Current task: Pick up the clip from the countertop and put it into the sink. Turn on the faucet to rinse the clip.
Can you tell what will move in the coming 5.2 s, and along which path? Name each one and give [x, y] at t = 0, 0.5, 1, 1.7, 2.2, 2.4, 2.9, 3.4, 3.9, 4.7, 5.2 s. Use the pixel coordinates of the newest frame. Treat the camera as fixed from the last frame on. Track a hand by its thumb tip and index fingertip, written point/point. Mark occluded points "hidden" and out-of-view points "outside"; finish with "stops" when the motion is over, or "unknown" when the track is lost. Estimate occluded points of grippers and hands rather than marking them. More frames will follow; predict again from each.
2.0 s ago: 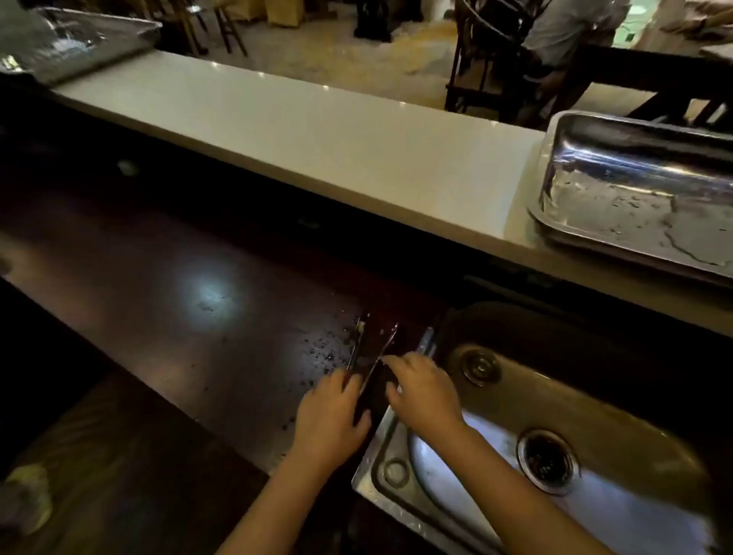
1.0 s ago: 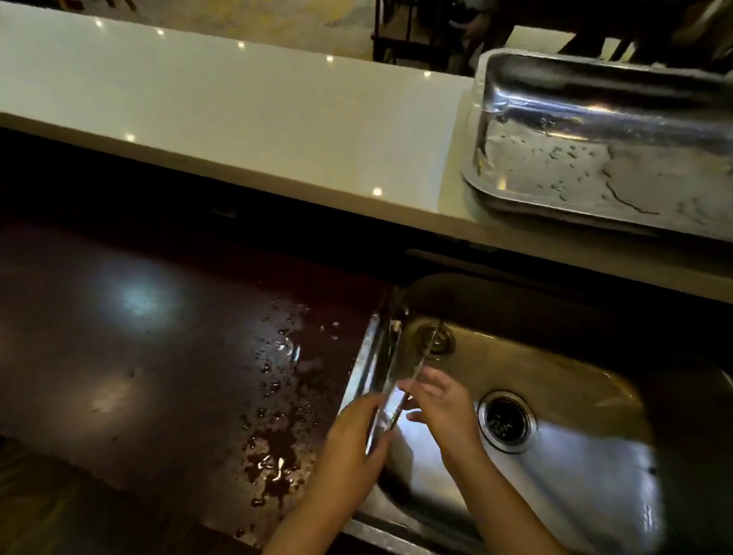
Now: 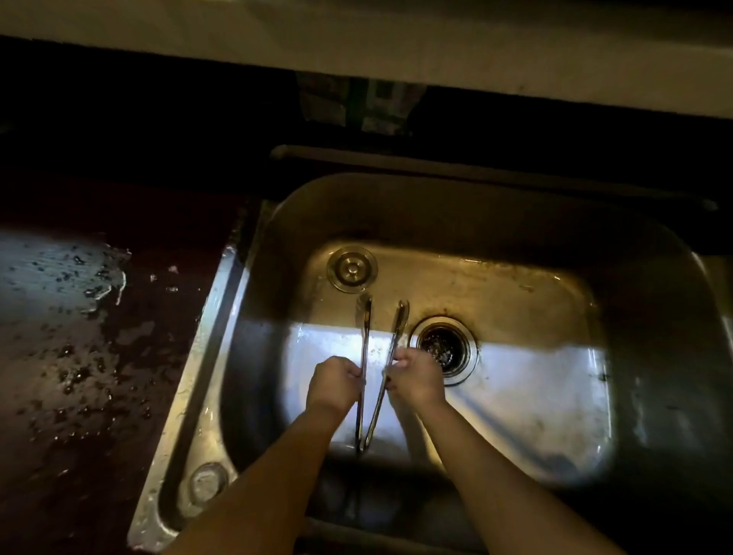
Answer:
metal tongs (clip): [377, 372] [380, 377] [382, 375] [382, 375] [382, 375] [382, 375] [377, 373] [422, 377] [535, 430] [580, 394] [620, 396]
left hand: [356, 377]/[365, 384] [394, 388]/[385, 369] [569, 511]/[557, 435] [565, 507]/[553, 432] [439, 422]/[430, 376] [397, 392]/[389, 348] [374, 411]/[367, 377] [413, 403]/[419, 393] [526, 448]/[526, 460] [543, 422]/[547, 424] [581, 426]/[582, 433]
right hand: [392, 370]/[386, 362] [431, 382]/[421, 369] [693, 539]/outside outside [492, 427]/[495, 388] [418, 377]/[421, 342] [391, 379]/[386, 371] [434, 371]/[425, 360] [539, 491]/[537, 435] [574, 480]/[536, 423] [570, 538]/[534, 482]

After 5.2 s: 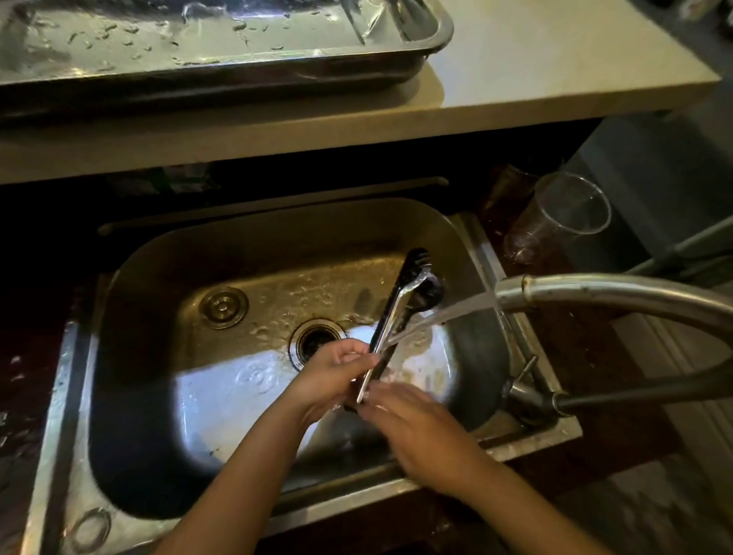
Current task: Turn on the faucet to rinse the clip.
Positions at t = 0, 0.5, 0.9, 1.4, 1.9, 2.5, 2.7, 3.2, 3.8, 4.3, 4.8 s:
metal tongs (clip): [392, 326] [397, 347] [375, 357] [363, 373] [362, 377] [394, 343] [383, 327] [387, 332] [386, 347] [388, 319] [397, 308]
left hand: [378, 357]/[376, 361] [381, 371]/[396, 363] [365, 386]/[377, 378] [337, 398]/[362, 396] [342, 411]/[366, 402] [381, 373]/[400, 363] [377, 354]/[398, 349] [383, 358]/[400, 352] [380, 367]/[392, 357] [390, 340]/[381, 320] [392, 329]/[384, 310]
right hand: [391, 437]/[353, 408] [405, 338]/[398, 340] [386, 349]/[376, 347] [403, 405]/[378, 376] [400, 375]/[382, 343] [430, 374]/[397, 347] [403, 420]/[363, 389] [398, 344]/[401, 331] [388, 344]/[375, 345] [484, 384]/[496, 341] [498, 374]/[522, 326]

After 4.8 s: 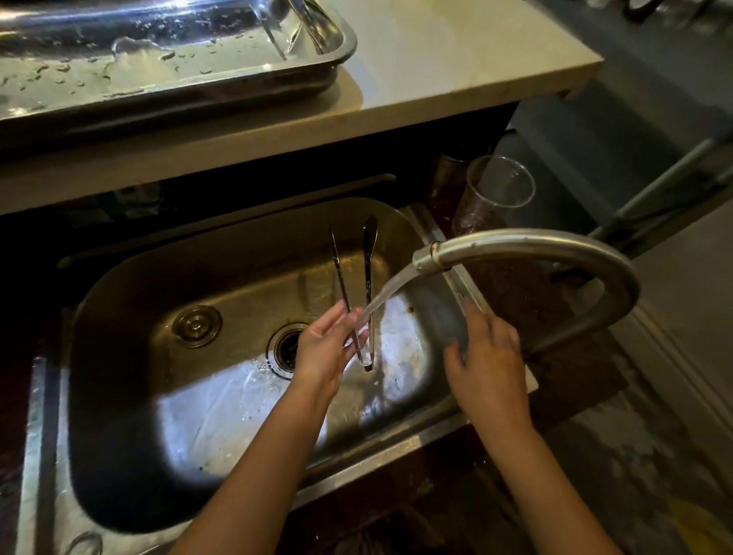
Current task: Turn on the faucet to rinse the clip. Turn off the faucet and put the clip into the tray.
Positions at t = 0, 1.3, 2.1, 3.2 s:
metal tongs (clip): [357, 298] [267, 420] [180, 316] outside
left hand: [355, 318]/[347, 302] [263, 417]/[262, 426] [174, 364]/[167, 324] outside
right hand: [452, 341]/[467, 296] [269, 405]/[278, 415] [202, 354]/[195, 298] outside

